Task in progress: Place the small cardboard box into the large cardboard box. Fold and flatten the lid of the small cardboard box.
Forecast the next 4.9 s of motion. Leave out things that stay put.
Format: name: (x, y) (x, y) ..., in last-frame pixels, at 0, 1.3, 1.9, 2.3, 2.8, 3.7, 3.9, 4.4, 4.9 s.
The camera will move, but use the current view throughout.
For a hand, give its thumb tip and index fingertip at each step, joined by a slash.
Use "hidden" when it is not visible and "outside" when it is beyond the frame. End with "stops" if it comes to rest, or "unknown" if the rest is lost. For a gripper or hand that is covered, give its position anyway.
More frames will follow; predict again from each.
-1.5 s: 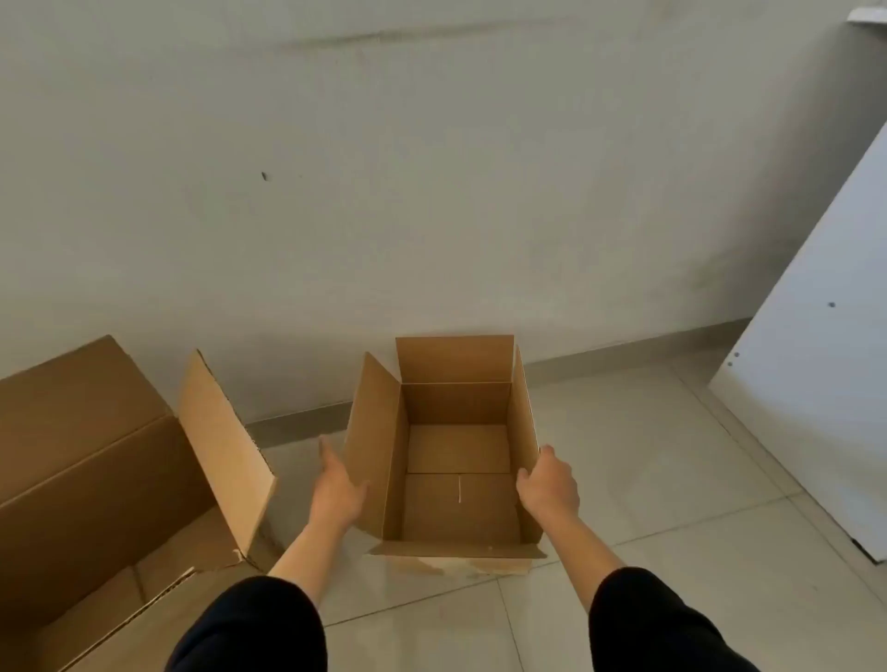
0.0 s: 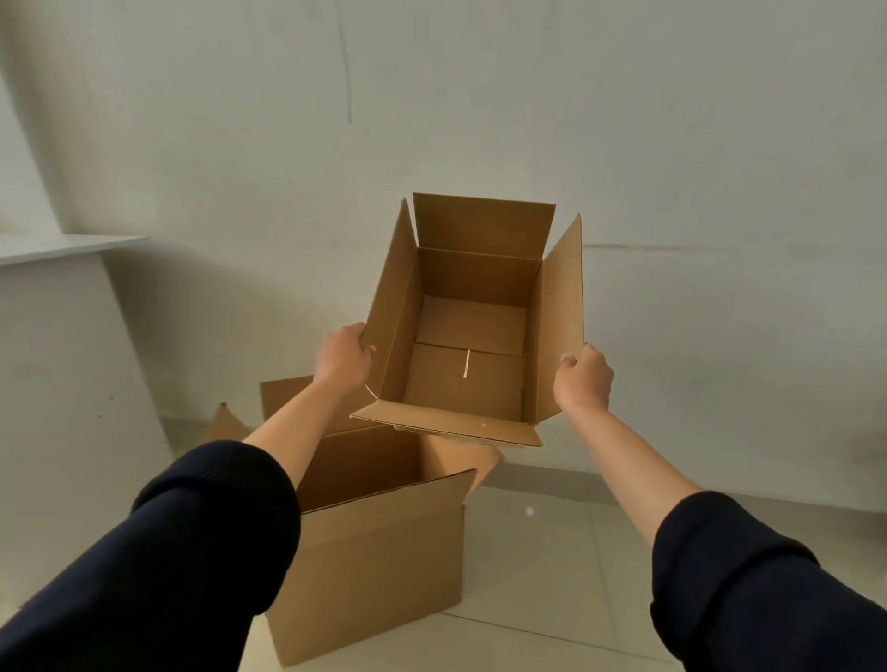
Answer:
small cardboard box: (468, 333) (351, 398) (354, 427) (331, 460) (336, 452) (332, 433) (352, 444) (351, 454) (354, 486)
large cardboard box: (363, 520) (363, 520) (363, 520) (363, 520) (363, 520) (359, 542) (353, 533) (349, 525) (354, 517)
left hand: (366, 344)/(363, 347) (403, 422)/(392, 428) (318, 441)/(355, 408) (300, 475)/(326, 429) (304, 467)/(336, 426) (365, 503)/(344, 492) (386, 517)/(384, 491) (275, 548)/(318, 484) (320, 539)/(326, 540)
right hand: (572, 355)/(583, 348) (353, 433)/(360, 432) (415, 412)/(401, 358) (395, 451)/(372, 432) (401, 472)/(381, 438) (406, 450)/(379, 423) (430, 469)/(401, 455) (439, 459)/(398, 448) (436, 516)/(415, 516)

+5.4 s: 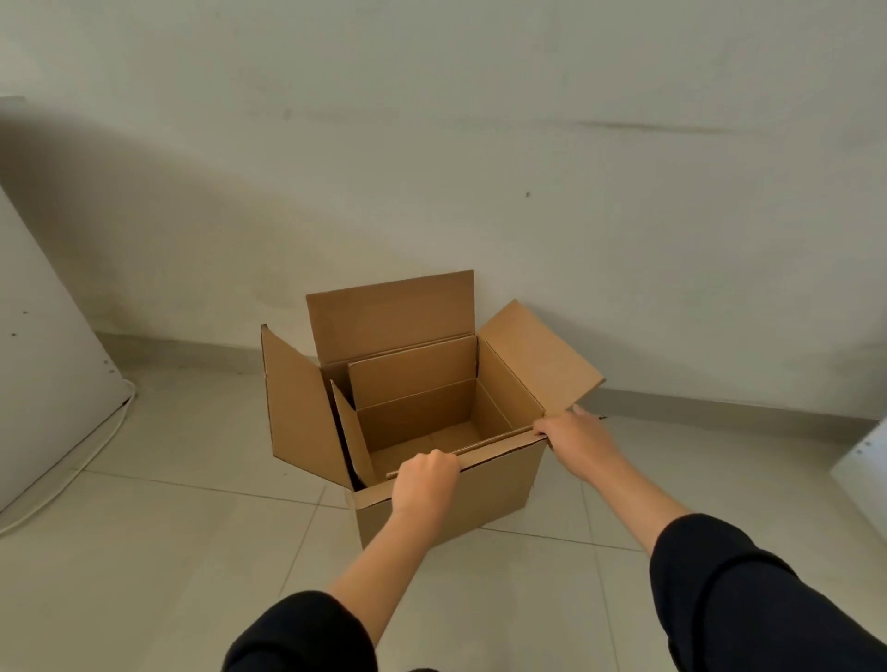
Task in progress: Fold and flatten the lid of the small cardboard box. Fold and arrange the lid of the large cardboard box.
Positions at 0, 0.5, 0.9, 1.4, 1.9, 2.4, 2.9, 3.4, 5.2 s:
small cardboard box: (423, 416) (460, 410) (470, 433) (526, 444) (602, 458) (766, 485) (792, 490) (836, 467) outside
large cardboard box: (432, 436) (471, 450) (470, 463) (521, 480) (603, 495) (769, 524) (808, 531) (854, 512) outside
left hand: (430, 478)/(440, 473) (516, 459)/(490, 453) (393, 425)/(382, 430) (432, 397)/(381, 378) (465, 421)/(471, 432) (608, 451)/(627, 460) (658, 453)/(639, 456) (719, 445)/(701, 446) (857, 417)/(834, 416)
right hand: (561, 432)/(543, 440) (519, 433)/(557, 453) (576, 445)/(583, 442) (645, 449)/(673, 425) (737, 448)/(737, 425) outside (854, 653)/(803, 563) outside outside

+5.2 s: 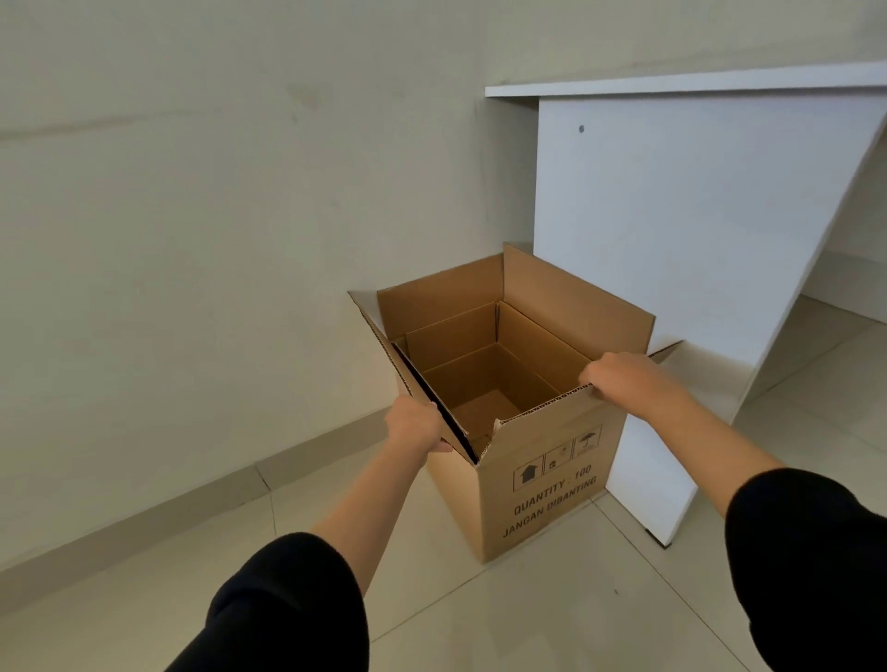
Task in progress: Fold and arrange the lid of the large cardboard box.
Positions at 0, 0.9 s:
small cardboard box: (488, 374) (491, 336)
large cardboard box: (506, 416) (502, 397)
left hand: (433, 409)/(428, 411) (443, 347)/(440, 340)
right hand: (616, 392)/(610, 397) (534, 347)/(573, 319)

